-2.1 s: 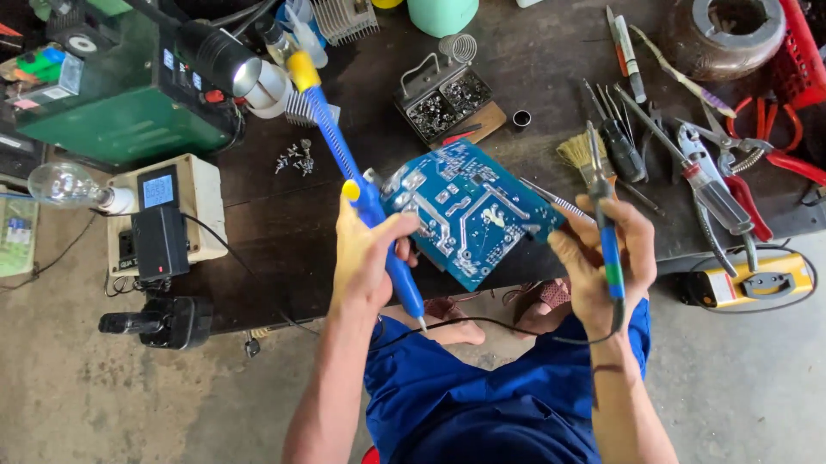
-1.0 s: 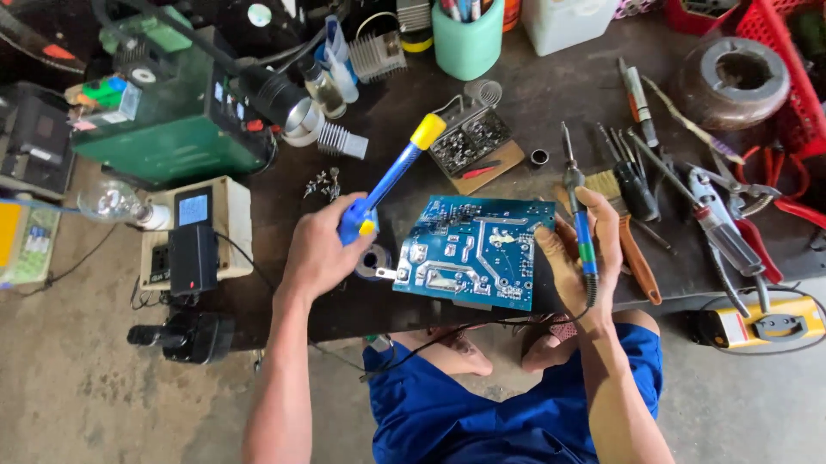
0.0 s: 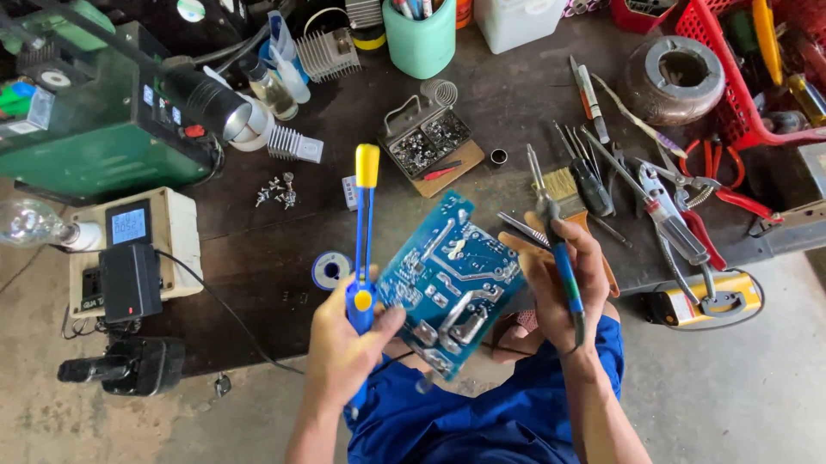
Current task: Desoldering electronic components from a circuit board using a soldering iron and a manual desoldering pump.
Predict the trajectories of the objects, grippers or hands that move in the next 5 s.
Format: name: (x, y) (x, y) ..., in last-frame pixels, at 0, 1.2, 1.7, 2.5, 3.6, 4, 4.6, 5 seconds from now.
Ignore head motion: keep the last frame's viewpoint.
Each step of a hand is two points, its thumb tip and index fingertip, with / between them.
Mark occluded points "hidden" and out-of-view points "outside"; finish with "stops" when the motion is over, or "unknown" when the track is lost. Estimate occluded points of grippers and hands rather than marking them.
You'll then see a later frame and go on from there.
blue circuit board: (449, 284) (455, 294) (453, 293) (447, 291) (442, 299) stops
blue and yellow desoldering pump: (361, 294) (373, 350) (375, 352) (375, 354) (337, 168) (337, 163) (191, 211) (217, 224)
soldering iron with blue and green handle: (560, 255) (531, 290) (521, 300) (514, 300) (511, 294) (512, 294) (526, 324) (499, 323)
left hand: (404, 310)/(384, 276) (407, 343)/(406, 347) (408, 343)/(410, 348) (408, 343)/(408, 349) (351, 173)/(336, 138) (306, 194)/(353, 140) (146, 251)/(219, 173) (170, 259)/(242, 191)
right hand: (528, 262)/(552, 232) (495, 262)/(509, 275) (488, 274)/(502, 285) (482, 272)/(494, 284) (483, 261)/(500, 289) (481, 262)/(499, 292) (499, 293)/(472, 276) (430, 309)/(461, 290)

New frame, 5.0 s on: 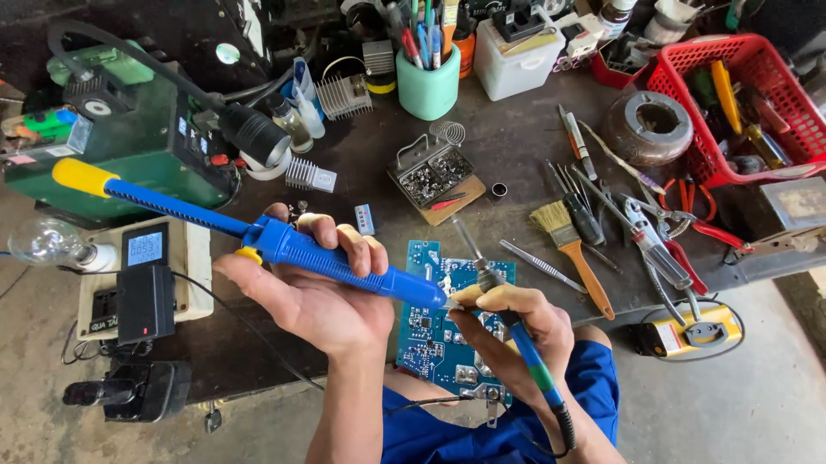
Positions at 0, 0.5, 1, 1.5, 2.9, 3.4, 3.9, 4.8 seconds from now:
blue and yellow desoldering pump: (268, 240) (203, 258) (209, 300) (261, 297) (337, 260) (357, 239) (354, 238) (359, 222)
soldering iron with blue and green handle: (519, 335) (537, 302) (443, 173) (585, 323) (528, 334) (525, 335) (523, 335) (520, 327)
left hand: (226, 270)/(291, 211) (167, 305)/(223, 226) (175, 343)/(224, 267) (232, 350)/(270, 262) (323, 297)/(348, 233) (349, 277)/(367, 213) (341, 278)/(364, 211) (347, 257)/(371, 197)
right hand: (452, 324)/(484, 304) (479, 284)/(502, 271) (435, 167)/(419, 159) (581, 303)/(555, 281) (488, 321)/(509, 293) (486, 320)/(503, 298) (484, 318)/(497, 299) (479, 311)/(492, 293)

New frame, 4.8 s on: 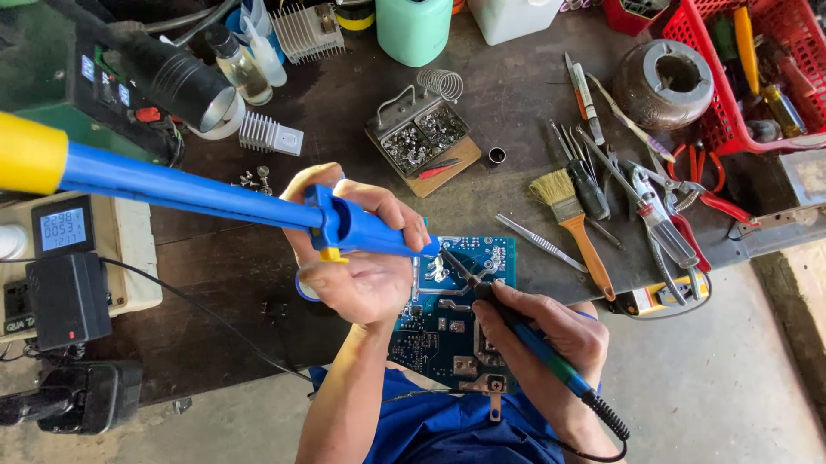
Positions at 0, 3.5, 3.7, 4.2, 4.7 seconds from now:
blue and yellow desoldering pump: (324, 219) (322, 450) (330, 397) (355, 355) (301, 344)
soldering iron with blue and green handle: (523, 331) (538, 337) (534, 334) (526, 335) (523, 336)
left hand: (308, 273)/(341, 180) (338, 438)/(366, 429) (373, 388)/(380, 380) (398, 353)/(398, 335) (364, 351)/(343, 317)
right hand: (475, 312)/(490, 291) (492, 305)/(509, 302) (490, 301)/(506, 296) (487, 300)/(501, 301) (482, 297)/(495, 300)

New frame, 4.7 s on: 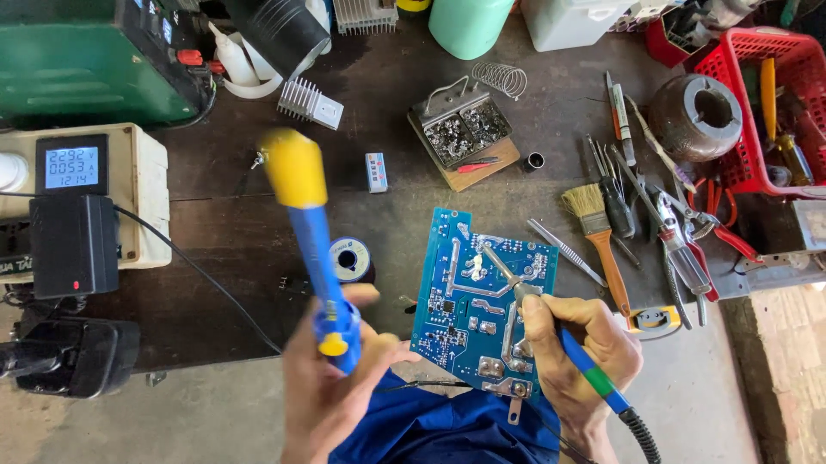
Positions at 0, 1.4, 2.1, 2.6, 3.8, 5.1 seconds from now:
blue and yellow desoldering pump: (336, 326) (481, 151) (468, 183) (332, 205) (355, 372) (349, 392)
soldering iron with blue and green handle: (568, 343) (568, 350) (566, 344) (590, 361) (653, 381) hidden
left hand: (403, 340)/(380, 302) (456, 189)/(491, 120) (450, 215)/(489, 159) (246, 275)/(366, 164) (318, 381)/(391, 363) (386, 389)/(373, 410)
right hand: (527, 299)/(540, 303) (531, 311)/(544, 327) (529, 306)/(542, 319) (563, 315)/(563, 312) (689, 410)/(652, 371) (627, 368)/(600, 315)

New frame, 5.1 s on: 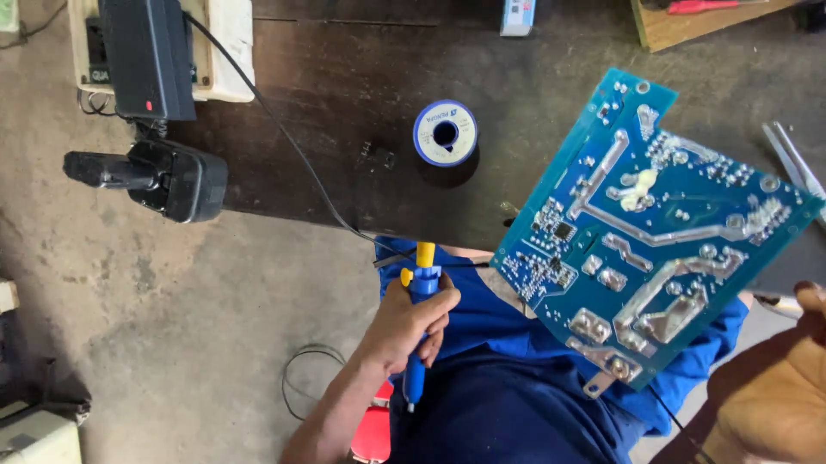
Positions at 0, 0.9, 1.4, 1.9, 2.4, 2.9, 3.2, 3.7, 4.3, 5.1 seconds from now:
blue circuit board: (652, 232) (652, 232) (610, 256) (611, 253) (609, 251) (612, 250) stops
blue and yellow desoldering pump: (423, 286) (405, 289) (472, 264) stops
soldering iron with blue and green handle: hidden outside (786, 371) (739, 352) (726, 347) (737, 346) (742, 347) (741, 344) (737, 342) (742, 337)
left hand: (463, 295)/(444, 313) (426, 270)/(442, 279) (535, 302)/(507, 248) (534, 299)/(516, 253) (534, 301)/(518, 251) (537, 301)/(517, 250) (539, 304)/(520, 247) (538, 300)/(519, 244) (538, 299)/(522, 244) (543, 297)/(526, 247)
right hand: outside/(823, 302) (752, 293)/(823, 291) (732, 279)/(767, 285) (688, 269)/(724, 277) (670, 264)/(698, 271) (681, 268)/(708, 275) (692, 268)/(724, 277) (689, 265)/(716, 271) (681, 265)/(708, 272) (681, 258)/(707, 270)

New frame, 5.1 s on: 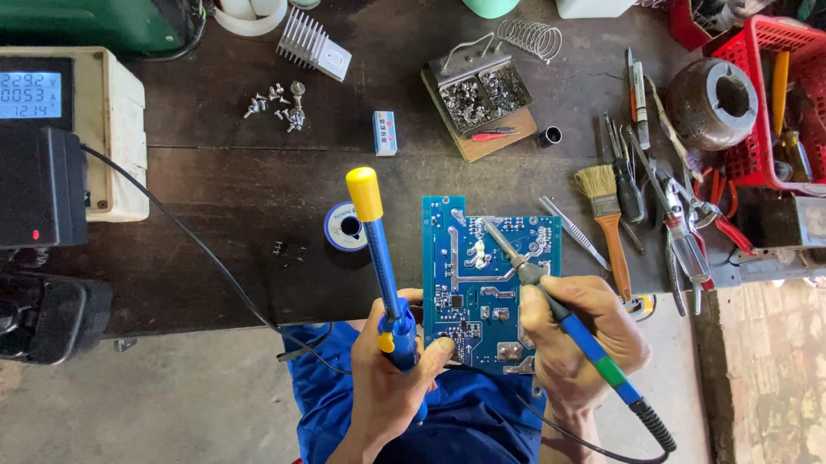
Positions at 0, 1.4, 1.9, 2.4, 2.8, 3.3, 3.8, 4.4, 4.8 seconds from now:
blue circuit board: (489, 285) (609, 268) (613, 271) (605, 270) (566, 281) (500, 286) stops
blue and yellow desoldering pump: (396, 327) (454, 299) (453, 300) (447, 301) (412, 311) (377, 325) (316, 308) (422, 233) (509, 176)
soldering iron with blue and green handle: (570, 324) (648, 296) (642, 300) (633, 302) (636, 309) (587, 320) (570, 316) stops
left hand: (452, 339)/(429, 304) (522, 323)/(497, 271) (522, 324)/(494, 273) (515, 325)/(488, 272) (484, 332)/(445, 283) (430, 328)/(413, 294) (350, 311)/(359, 275) (378, 371)/(445, 165) (460, 267)/(517, 118)
right hand: (527, 285)/(541, 288) (616, 258)/(618, 256) (609, 264)/(614, 261) (600, 265)/(610, 262) (602, 268)/(610, 270) (542, 283)/(559, 287) (526, 277)/(545, 283) (528, 276)/(545, 280) (526, 279)/(538, 279)

